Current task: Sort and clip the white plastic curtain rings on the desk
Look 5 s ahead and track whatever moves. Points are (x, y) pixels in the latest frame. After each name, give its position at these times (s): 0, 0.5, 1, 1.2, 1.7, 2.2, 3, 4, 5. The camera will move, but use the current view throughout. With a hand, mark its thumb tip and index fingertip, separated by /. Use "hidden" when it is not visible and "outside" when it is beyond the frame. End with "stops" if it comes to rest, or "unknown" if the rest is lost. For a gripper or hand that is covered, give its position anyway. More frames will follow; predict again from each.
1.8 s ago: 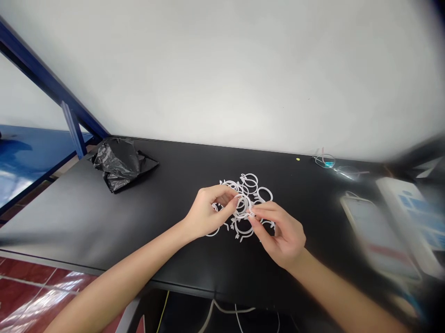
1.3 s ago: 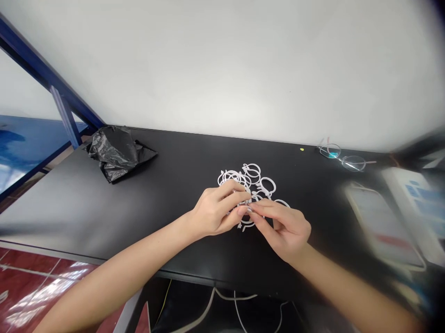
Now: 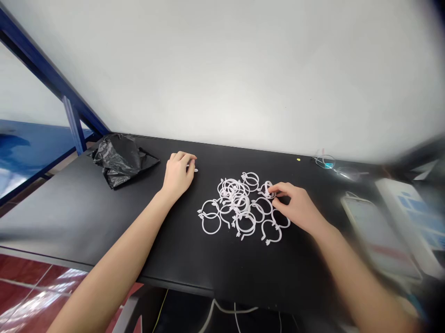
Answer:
white plastic curtain ring: (268, 191) (264, 185) (249, 210) (248, 210) (243, 221) (196, 164) (185, 177) stops
white plastic curtain ring: (266, 193) (266, 193) (266, 193) (266, 193) (266, 193) (266, 193) (266, 193) (251, 210) (239, 219)
left hand: (193, 162)/(197, 161) (237, 197)/(243, 176) (250, 220)/(253, 204) (250, 214)/(250, 205) (243, 219)/(240, 227) (207, 161)/(202, 167) (216, 189)/(219, 187) (261, 221)/(262, 200) (237, 214)/(237, 224)
right hand: (275, 199)/(266, 196) (263, 200)/(264, 202) (251, 223)/(259, 212) (253, 223)/(251, 216) (246, 236)/(236, 237) (259, 219)/(259, 203) (283, 189)/(281, 181) (244, 207)/(244, 212) (242, 224)/(239, 227)

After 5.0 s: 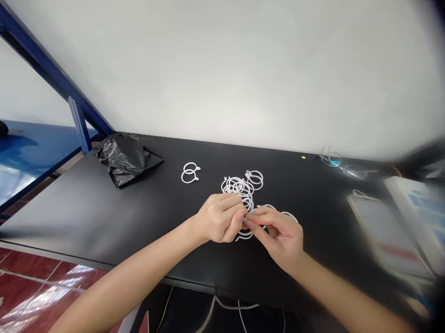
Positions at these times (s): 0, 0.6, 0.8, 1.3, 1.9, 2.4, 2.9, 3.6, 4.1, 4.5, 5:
white plastic curtain ring: (245, 217) (191, 169) (193, 169) (187, 173) (175, 180) stops
white plastic curtain ring: (213, 208) (213, 208) (213, 208) (213, 208) (214, 204) (241, 204) (247, 202) (249, 222) (197, 167) (201, 176) (193, 181)
white plastic curtain ring: hidden (280, 228) (277, 216) (280, 215) (280, 215) (280, 215) (280, 215) (280, 215) hidden hidden hidden
left hand: (243, 213)/(242, 223) (198, 163)/(193, 172) (200, 166)/(197, 171) (205, 166)/(197, 166) (212, 209)/(216, 206) (251, 206)/(233, 198) (253, 204)/(244, 196) (248, 219)/(244, 221) (207, 164)/(202, 171) (212, 176)/(211, 176) (221, 203)/(222, 200)
right hand: (248, 223)/(245, 225) (277, 223)/(279, 221) (271, 208)/(273, 209) (274, 192)/(273, 195) (273, 193)/(271, 196) (260, 219)/(262, 201) (260, 217)/(256, 214) (253, 234)/(248, 230) (265, 216)/(262, 206) (265, 216)/(259, 215) (264, 217)/(259, 215)

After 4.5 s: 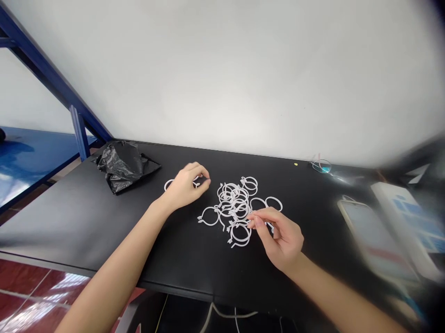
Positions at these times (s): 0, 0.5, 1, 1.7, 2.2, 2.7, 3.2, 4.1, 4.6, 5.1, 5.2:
white plastic curtain ring: (197, 182) (187, 187) stops
white plastic curtain ring: (226, 208) (224, 205) (235, 202) (244, 212) (244, 213) (241, 211) (241, 216) (191, 175) stops
white plastic curtain ring: (210, 216) (210, 216) (210, 216) (210, 216) (210, 216) (210, 216) (210, 216) (210, 216) (208, 218) (228, 194) (234, 200)
left hand: (208, 182)/(207, 182) (216, 208)/(217, 206) (231, 199)/(227, 199) (248, 231)/(249, 207) (245, 232)/(252, 207) (244, 228)/(248, 207) (242, 232)/(246, 212) (190, 182)/(188, 173) (205, 211)/(209, 211) (229, 202)/(220, 196) (235, 209)/(225, 202)
right hand: (257, 221)/(252, 219) (257, 221)/(251, 219) (250, 220)/(250, 212) (243, 223)/(248, 203) (246, 223)/(246, 208) (256, 208)/(251, 212) (257, 209)/(252, 214) (262, 202)/(255, 201) (261, 204)/(255, 204) (253, 215)/(253, 202) (251, 218)/(252, 205)

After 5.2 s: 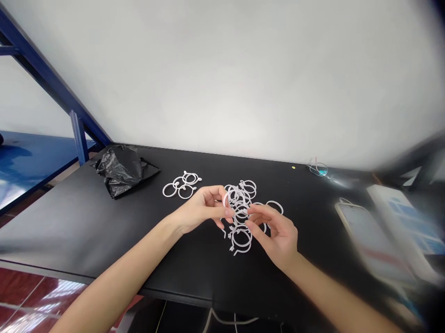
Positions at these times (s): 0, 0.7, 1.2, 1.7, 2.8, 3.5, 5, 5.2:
white plastic curtain ring: (232, 203) (238, 207) (238, 224) (186, 176) (186, 183) stops
white plastic curtain ring: hidden hidden (228, 193) (228, 193) (229, 196) (232, 195) (236, 215) (235, 218)
left hand: (234, 212)/(223, 206) (237, 198)/(239, 190) (238, 222)/(234, 233) (195, 170)/(192, 176) (225, 202)/(231, 200) (233, 197)/(229, 196) (242, 222)/(241, 211) (241, 222)/(240, 214)
right hand: (249, 221)/(250, 208) (251, 217)/(248, 215) (240, 232)/(238, 238) (250, 221)/(245, 218) (252, 221)/(246, 218) (252, 219)/(248, 211) (251, 214)/(248, 209) (250, 215)/(248, 215)

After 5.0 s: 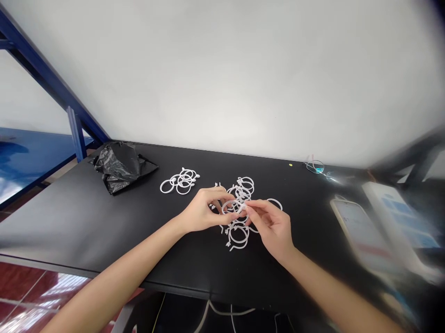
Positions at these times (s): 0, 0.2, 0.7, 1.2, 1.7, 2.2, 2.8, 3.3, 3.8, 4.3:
white plastic curtain ring: (232, 209) (231, 212) (201, 174) (187, 176) stops
white plastic curtain ring: (219, 200) (219, 200) (219, 200) (219, 200) (220, 202) (220, 197) (237, 201) (234, 203) (237, 213) (233, 215)
left hand: (238, 217)/(238, 207) (237, 217)/(237, 210) (206, 179)/(203, 166) (187, 177)/(185, 171) (220, 198)/(222, 198) (221, 190)/(220, 189) (240, 212)/(239, 212) (243, 209)/(239, 204) (238, 209)/(240, 205) (234, 207)/(228, 214)
right hand: (247, 210)/(245, 205) (247, 210)/(244, 210) (255, 199)/(251, 196) (256, 199)/(253, 198) (255, 199)/(251, 199) (253, 200)/(250, 199) (246, 205)/(245, 201) (245, 214)/(247, 207) (242, 220)/(237, 219) (240, 224)/(232, 220)

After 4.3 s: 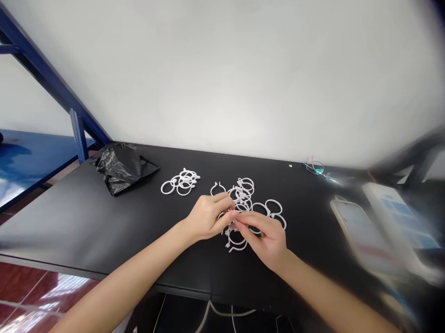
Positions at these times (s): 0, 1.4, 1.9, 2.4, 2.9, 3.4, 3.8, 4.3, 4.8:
white plastic curtain ring: (233, 216) (183, 169) stops
white plastic curtain ring: (218, 191) (219, 192) (239, 200) (237, 218) (210, 191) (186, 174) (180, 175) (171, 176) (171, 176)
left hand: (234, 208)/(228, 215) (221, 198)/(218, 200) (231, 191)/(232, 204) (237, 214)/(234, 224) (225, 195)/(211, 193) (196, 175)/(190, 177) (207, 179)/(207, 181) (240, 217)/(245, 198) (239, 216)/(242, 199)
right hand: (240, 225)/(232, 221) (250, 217)/(243, 211) (249, 213)/(248, 200) (238, 225)/(234, 229) (241, 221)/(239, 209) (248, 214)/(244, 210) (249, 201)/(246, 194) (248, 200)/(246, 190) (260, 192)/(255, 189)

